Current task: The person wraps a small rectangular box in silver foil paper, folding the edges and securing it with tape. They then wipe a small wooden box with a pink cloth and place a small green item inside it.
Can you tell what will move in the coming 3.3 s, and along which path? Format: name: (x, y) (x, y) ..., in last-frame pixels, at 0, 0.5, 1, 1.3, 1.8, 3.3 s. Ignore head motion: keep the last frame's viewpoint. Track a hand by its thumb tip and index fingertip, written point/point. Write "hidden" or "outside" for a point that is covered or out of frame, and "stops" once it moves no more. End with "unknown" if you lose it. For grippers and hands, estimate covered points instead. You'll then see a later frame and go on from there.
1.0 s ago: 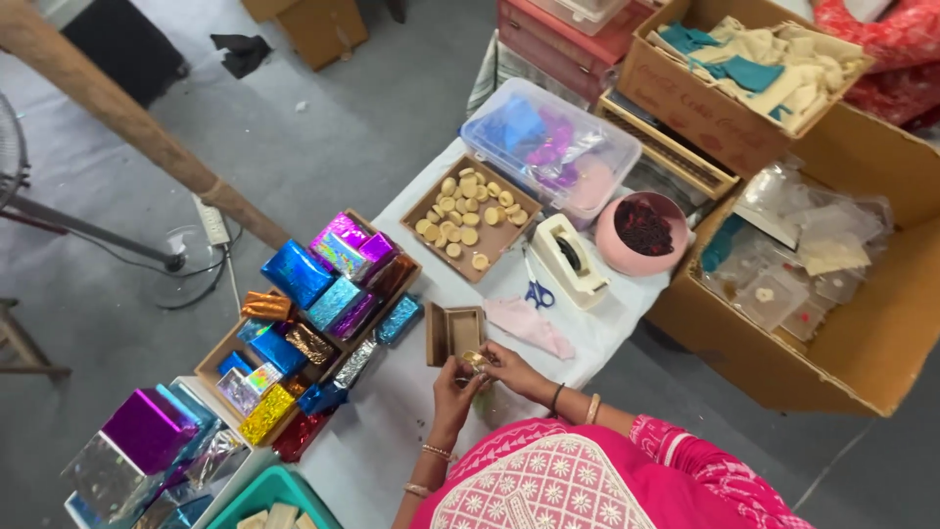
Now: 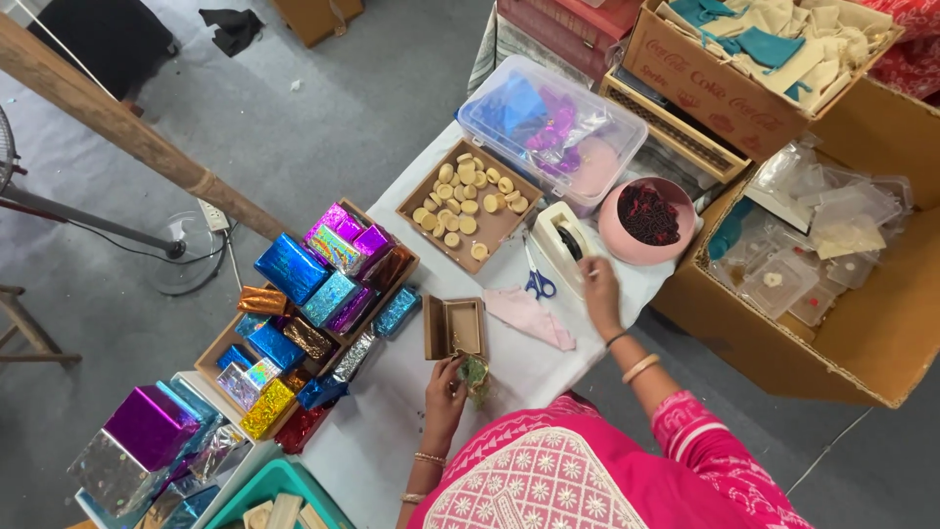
left hand: (465, 383)/(464, 358) (466, 381)/(465, 359) (466, 379)/(463, 358) (464, 380)/(462, 358) (464, 380)/(464, 359) (486, 378)/(480, 353)
right hand: (582, 266)/(583, 267) (635, 228)/(644, 211) (657, 201)/(657, 201) (677, 203)/(671, 206) (621, 209)/(632, 207) (498, 349)/(498, 343)

